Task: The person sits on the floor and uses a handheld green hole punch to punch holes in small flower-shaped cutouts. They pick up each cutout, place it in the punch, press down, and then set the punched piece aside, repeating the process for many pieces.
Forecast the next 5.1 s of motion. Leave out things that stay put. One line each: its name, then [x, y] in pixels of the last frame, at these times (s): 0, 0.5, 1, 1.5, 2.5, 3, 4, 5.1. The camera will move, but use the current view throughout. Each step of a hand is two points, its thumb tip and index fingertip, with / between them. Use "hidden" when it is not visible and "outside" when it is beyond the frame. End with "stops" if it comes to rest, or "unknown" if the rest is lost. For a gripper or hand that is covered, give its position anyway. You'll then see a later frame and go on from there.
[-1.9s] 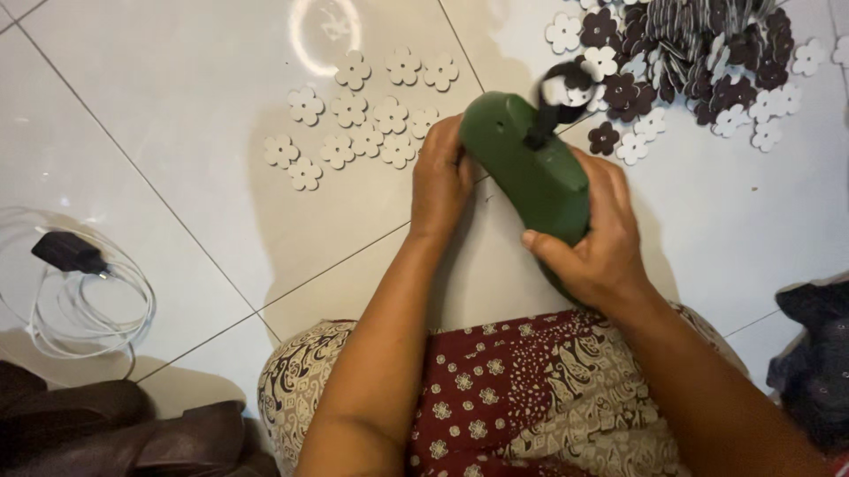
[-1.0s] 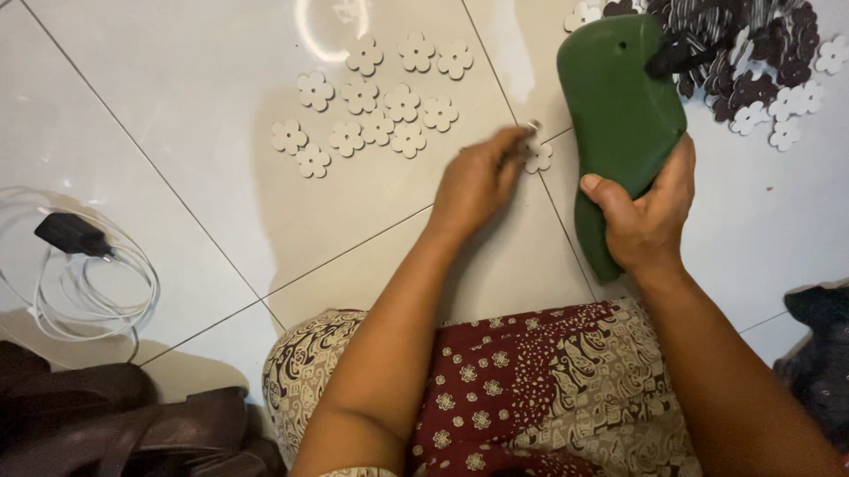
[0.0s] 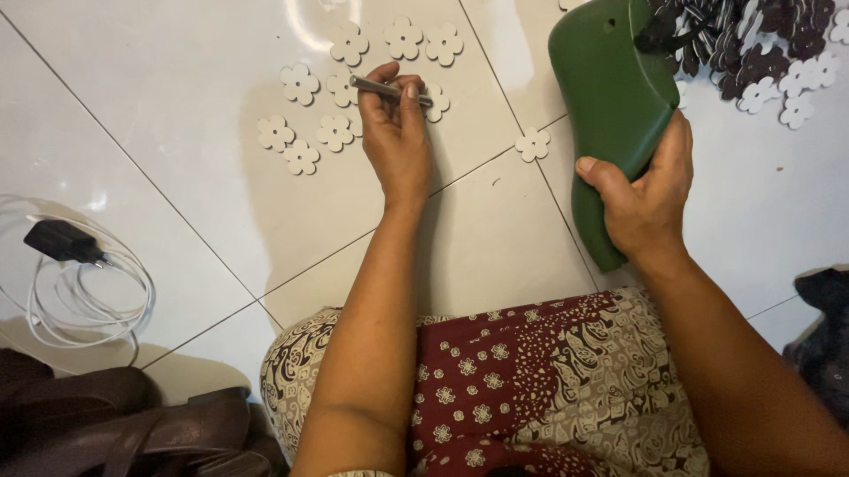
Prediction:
green plastic shoe last: [613, 109] [590, 120] [484, 140] [530, 128] [588, 88] [575, 94] [566, 96] [452, 162]
metal punch rod: [390, 91] [422, 90] [414, 86] [406, 83] [334, 132] [353, 131] [361, 129] hidden
left hand: [409, 87]/[395, 67] [435, 100]/[433, 75] [437, 108]/[429, 71] [416, 93]/[412, 66] [357, 115]/[348, 105] [372, 122]/[360, 111] [381, 123]/[373, 110] [403, 138]/[394, 113]
right hand: [589, 164]/[629, 117] [570, 176]/[622, 108] [494, 215]/[538, 112] [520, 192]/[567, 110] [572, 136]/[602, 84] [562, 143]/[594, 86] [552, 143]/[592, 86] [465, 245]/[495, 146]

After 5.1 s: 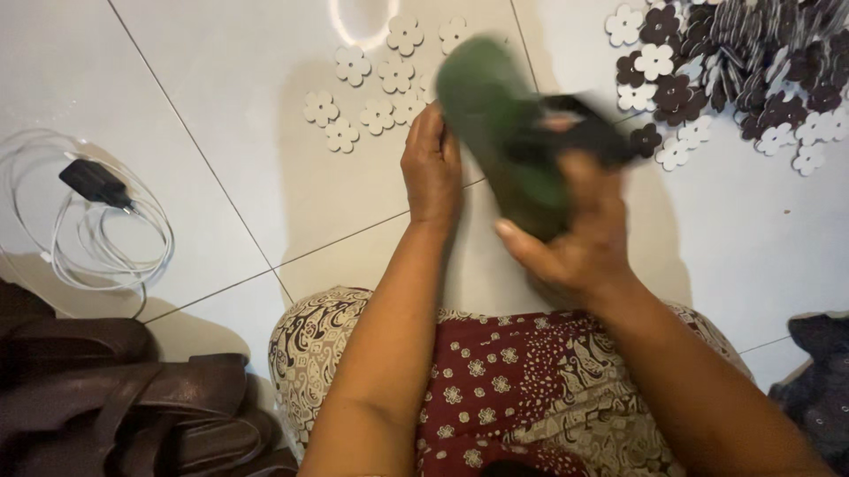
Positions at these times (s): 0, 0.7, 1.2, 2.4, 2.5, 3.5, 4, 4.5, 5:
green plastic shoe last: [511, 143] [689, 87] [708, 91] [642, 102] [641, 104] [544, 164] [534, 157] [687, 105] [703, 101]
metal punch rod: hidden [511, 116] [470, 86] [456, 111] [457, 110] hidden hidden [474, 105] [514, 83]
white flower cutout: [430, 87] [430, 87] [457, 89] [495, 136] [495, 136] hidden hidden [496, 135] [572, 108]
left hand: [450, 126]/[446, 101] [503, 137]/[507, 110] [461, 114]/[460, 93] [483, 112]/[473, 98] [483, 113]/[473, 99] [495, 147]/[500, 128] [492, 141]/[494, 119] [484, 130]/[486, 119] [504, 98]/[511, 46]
right hand: [507, 225]/[556, 132] [652, 140]/[709, 87] [671, 130]/[736, 70] [615, 138]/[661, 84] [614, 137]/[661, 81] [551, 239]/[593, 152] [545, 220]/[585, 138] [659, 157]/[702, 103] [665, 152]/[715, 102]

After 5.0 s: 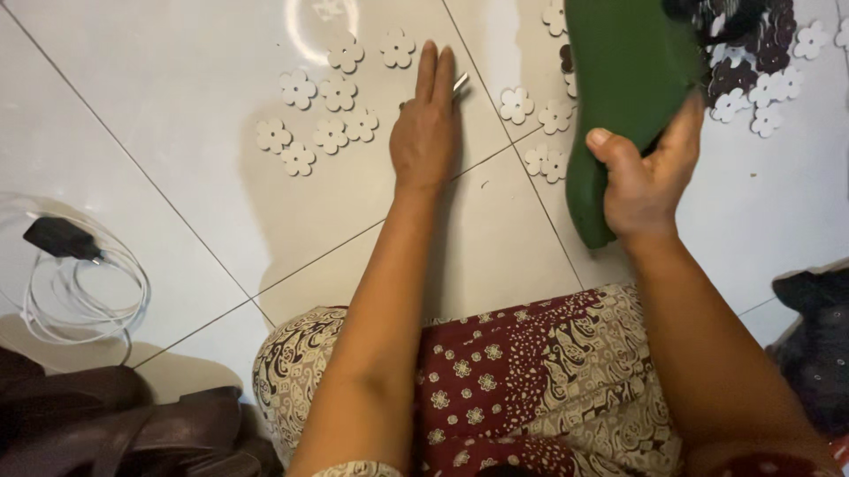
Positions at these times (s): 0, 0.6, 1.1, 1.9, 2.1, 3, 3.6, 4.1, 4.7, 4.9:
green plastic shoe last: [629, 86] [523, 114] [515, 118] [510, 124] [508, 124] [517, 113] [508, 126] [574, 84] [595, 70] [563, 89]
metal punch rod: [455, 87] [399, 132] [397, 105] [407, 106] [405, 105] [441, 103] [443, 101] [363, 97] [413, 81] [417, 67]
white flower cutout: [439, 57] [436, 120] stops
white flower cutout: [397, 49] [397, 49] [397, 49] [397, 49] [397, 49] [397, 49] [397, 49] [397, 49] [402, 48] [408, 71]
left hand: [448, 104]/[445, 52] [409, 132]/[397, 105] [404, 106]/[388, 87] [412, 106]/[400, 87] [410, 105]/[399, 87] [445, 117]/[445, 95] [441, 118]/[438, 93] [377, 106]/[372, 88] [424, 96]/[395, 36] [427, 76]/[399, 20]
right hand: [602, 140]/[642, 86] [520, 162]/[562, 93] [512, 162]/[547, 83] [504, 164]/[538, 88] [503, 165]/[537, 89] [510, 178]/[562, 95] [488, 203]/[534, 102] [557, 143]/[588, 91] [574, 128]/[606, 74] [550, 135]/[597, 64]

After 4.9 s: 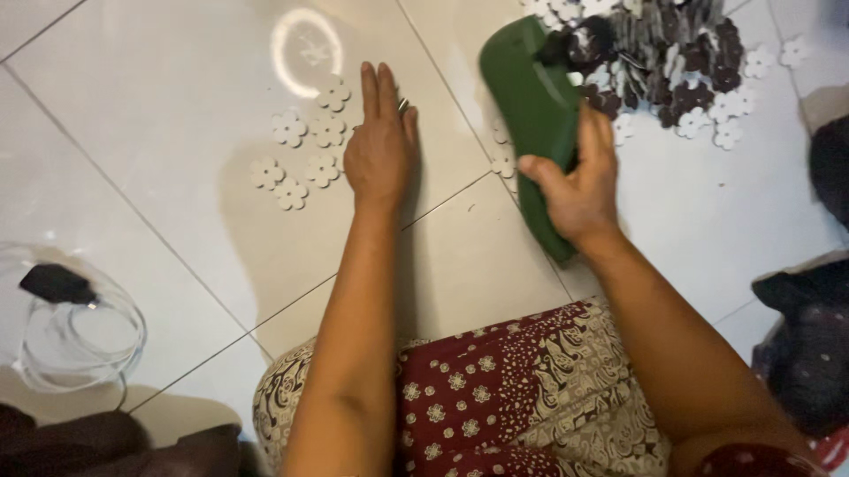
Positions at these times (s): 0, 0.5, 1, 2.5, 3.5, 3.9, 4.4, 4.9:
green plastic shoe last: [537, 119] [507, 139] [507, 137] [484, 140] [505, 130] [506, 122] [497, 128] [489, 133]
metal punch rod: [402, 105] [375, 159] [362, 146] [404, 141] [331, 135] [435, 162] [300, 140] [301, 143]
white flower cutout: [393, 107] [407, 153] [407, 153] [407, 153] [407, 153] [464, 184] stops
left hand: [412, 112]/[383, 63] [391, 167]/[365, 134] [362, 143]/[337, 124] [406, 152]/[404, 133] [350, 143]/[348, 126] [420, 165]/[425, 148] [302, 133]/[292, 111] [303, 135]/[298, 123]
right hand: [529, 161]/[567, 96] [502, 175]/[535, 103] [499, 172]/[533, 105] [487, 199]/[519, 119] [498, 186]/[513, 133] [500, 174]/[516, 125] [494, 173]/[510, 129] [485, 176]/[505, 119]

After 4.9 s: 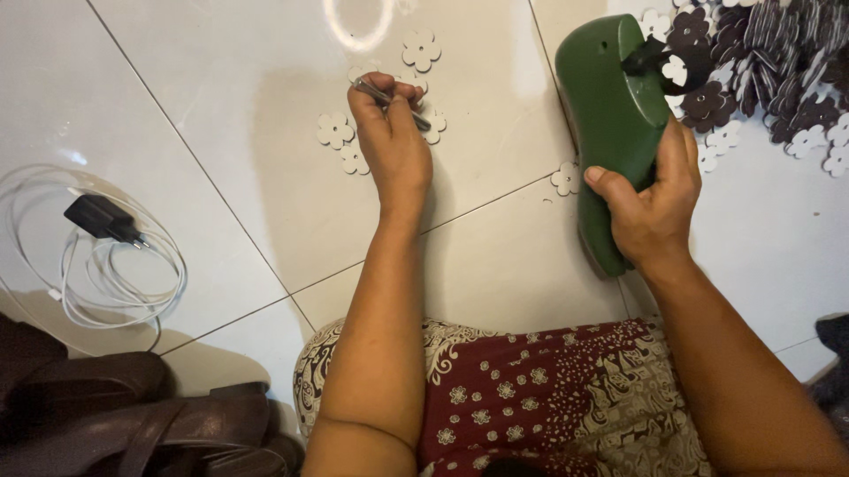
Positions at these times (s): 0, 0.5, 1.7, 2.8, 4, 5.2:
green plastic shoe last: [614, 125] [605, 129] [575, 145] [612, 122] [624, 113] [605, 121]
metal punch rod: [391, 105] [398, 105] [439, 110] [385, 98] [456, 108] [454, 88]
white flower cutout: [415, 87] [415, 87] [415, 87] [415, 87] [478, 100] [476, 104]
left hand: [395, 96]/[393, 81] [399, 98]/[398, 83] [449, 120]/[456, 100] [397, 108]/[399, 92] [475, 104]/[451, 53] [460, 85]/[446, 66]
right hand: [597, 173]/[638, 112] [590, 175]/[633, 115] [566, 202]/[617, 135] [591, 190]/[622, 132] [608, 162]/[633, 116] [594, 166]/[638, 96]

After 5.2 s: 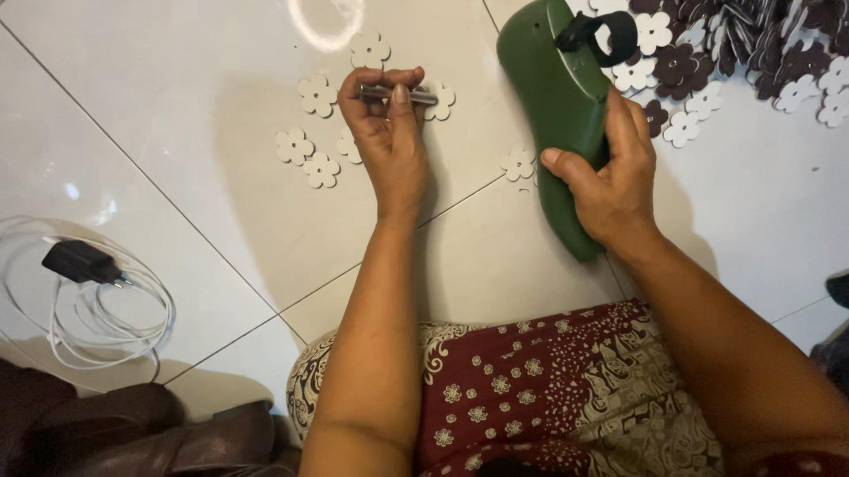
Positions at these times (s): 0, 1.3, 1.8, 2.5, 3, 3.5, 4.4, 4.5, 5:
green plastic shoe last: [560, 109] [534, 122] [511, 136] [570, 103] [579, 92] [574, 96] [561, 101] stops
metal punch rod: [397, 94] [429, 89] [390, 91] [335, 94] [444, 110] [431, 108] [382, 90] [386, 91] [392, 89]
white flower cutout: [370, 50] [370, 50] [370, 50] [370, 50] [370, 50] [433, 93] stops
left hand: [402, 90]/[384, 72] [440, 98]/[443, 70] [444, 101]/[447, 72] [359, 95]/[357, 72] [447, 110]/[435, 64] [436, 114]/[422, 86] [379, 88]/[358, 65] [381, 88]/[361, 66] [392, 87]/[376, 65]
right hand: [554, 157]/[591, 78] [533, 172]/[574, 91] [526, 220]/[566, 129] [562, 180]/[590, 105] [572, 152]/[602, 82] [569, 147]/[599, 78] [559, 151]/[592, 71] [559, 150]/[593, 72] [553, 151]/[587, 77]

